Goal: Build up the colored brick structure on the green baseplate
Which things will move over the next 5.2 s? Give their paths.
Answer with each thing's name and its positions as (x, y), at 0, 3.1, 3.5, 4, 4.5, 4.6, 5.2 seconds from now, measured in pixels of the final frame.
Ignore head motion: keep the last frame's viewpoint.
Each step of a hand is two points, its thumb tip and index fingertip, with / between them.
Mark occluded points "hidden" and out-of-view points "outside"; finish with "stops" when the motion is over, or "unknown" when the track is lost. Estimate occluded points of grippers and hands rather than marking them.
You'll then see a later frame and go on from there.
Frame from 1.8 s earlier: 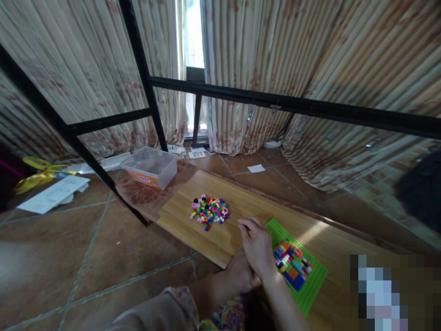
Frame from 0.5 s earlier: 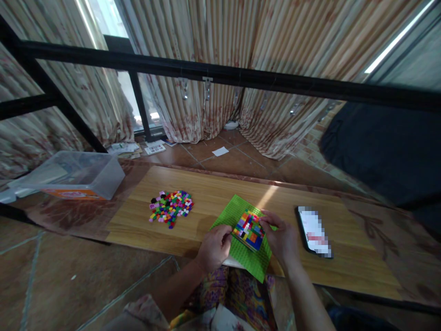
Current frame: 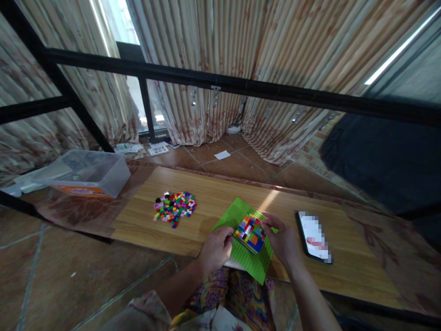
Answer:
green baseplate with colored brick structure: (245, 238) (249, 230) (246, 236) stops
right hand: (262, 223)/(262, 214) (239, 231)/(229, 228) (272, 234)/(270, 230) (265, 226)/(263, 216) (264, 227)/(265, 217) (264, 227)/(265, 217) (267, 222)/(267, 218)

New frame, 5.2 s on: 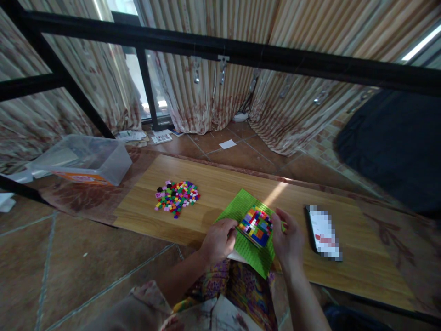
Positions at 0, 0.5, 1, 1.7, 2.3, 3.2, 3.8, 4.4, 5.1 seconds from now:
green baseplate with colored brick structure: (251, 232) (250, 232) (249, 231) (243, 219) stops
small green brick: hidden hidden hidden hidden hidden hidden hidden (206, 193) (208, 203)
left hand: (234, 233)/(240, 230) (234, 233)/(240, 229) (234, 232)/(239, 231) (234, 236)/(236, 230) (215, 226)/(219, 223) (215, 225)/(220, 222) (215, 225)/(221, 222) (213, 217)/(218, 216) (211, 214)/(213, 217)
right hand: (274, 216)/(274, 212) (268, 216)/(263, 215) (276, 218)/(269, 216) (263, 228)/(261, 221) (203, 201)/(199, 200) (199, 204)/(200, 203) (194, 190)/(193, 191) (206, 191)/(205, 188) (210, 208)/(206, 207)

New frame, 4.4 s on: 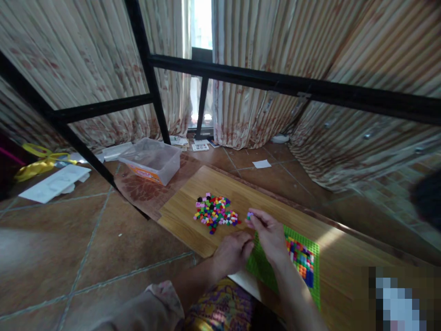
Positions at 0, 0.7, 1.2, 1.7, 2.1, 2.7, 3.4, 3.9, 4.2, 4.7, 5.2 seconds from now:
small green brick: (249, 216) (249, 227) (249, 235) (251, 236) stops
left hand: (252, 244)/(257, 245) (252, 241)/(252, 244) (251, 239)/(247, 247) (251, 240)/(248, 247) stops
right hand: (251, 214)/(248, 210) (252, 235)/(247, 231) (294, 240)/(287, 235) (336, 262)/(326, 254) (322, 253)/(315, 247) (313, 247)/(304, 245) (313, 248)/(304, 244) (310, 245)/(304, 243) (311, 245)/(301, 242) (306, 243)/(299, 243) (284, 245)/(275, 236)

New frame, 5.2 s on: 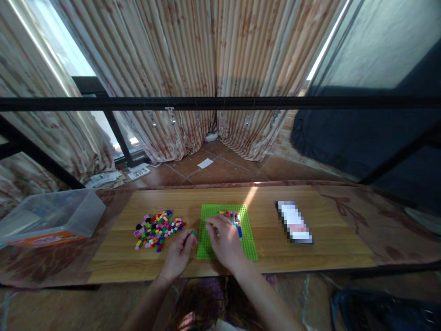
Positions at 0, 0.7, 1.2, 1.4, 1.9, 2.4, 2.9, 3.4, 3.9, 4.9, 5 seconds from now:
small green brick: (194, 232) hidden hidden hidden (260, 220) (241, 213) hidden hidden hidden hidden hidden
left hand: (195, 237)/(197, 241) (193, 236)/(198, 236) (197, 239)/(199, 237) (197, 239)/(199, 238) (199, 237)/(200, 239) (200, 236)/(202, 239) (200, 236)/(202, 240) (200, 238)/(202, 241) (199, 240)/(202, 242) (182, 237)/(187, 240) (181, 236)/(187, 239)
right hand: (211, 225)/(205, 222) (197, 230)/(191, 233) (211, 232)/(202, 229) (224, 231)/(217, 227) (260, 223)/(257, 217) (243, 216)/(238, 214) (235, 218)/(233, 215) (234, 218)/(232, 217) (229, 214)/(232, 211) (187, 227)/(186, 228) (189, 231)/(188, 232)

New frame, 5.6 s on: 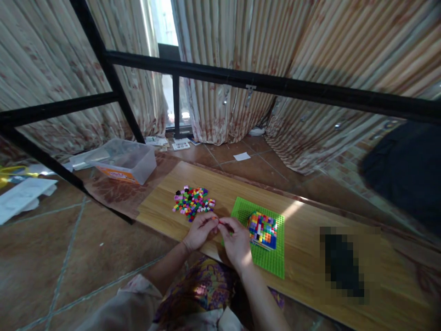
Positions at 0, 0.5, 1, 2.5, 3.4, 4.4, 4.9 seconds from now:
small red brick: (220, 222) (260, 224) (279, 220) hidden hidden hidden hidden
small purple brick: hidden hidden hidden hidden (241, 228) (284, 235) (277, 222)
left hand: (220, 220)/(219, 228) (220, 220)/(219, 228) (221, 220)/(220, 228) (222, 222)/(221, 228) (239, 224)/(241, 235) (235, 223)/(234, 235) (228, 223)/(226, 232)
right hand: (221, 224)/(217, 223) (262, 230)/(258, 226) (280, 222)/(275, 220) (277, 219)/(274, 221) (265, 236)/(262, 229) (285, 238)/(279, 237) (278, 224)/(277, 229)

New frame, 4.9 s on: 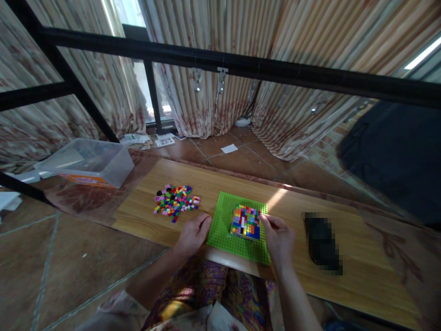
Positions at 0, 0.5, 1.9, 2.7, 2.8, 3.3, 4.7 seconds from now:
left hand: (212, 220)/(210, 230) (211, 220)/(210, 229) (212, 222)/(212, 228) (236, 237)/(237, 255) (236, 235)/(239, 254) (218, 232)/(220, 232) (214, 232)/(219, 234)
right hand: (261, 216)/(261, 219) (258, 214)/(258, 217) (255, 210)/(250, 215) (237, 249)/(232, 241) (239, 246)/(234, 240) (242, 217)/(239, 215) (243, 223)/(237, 216)

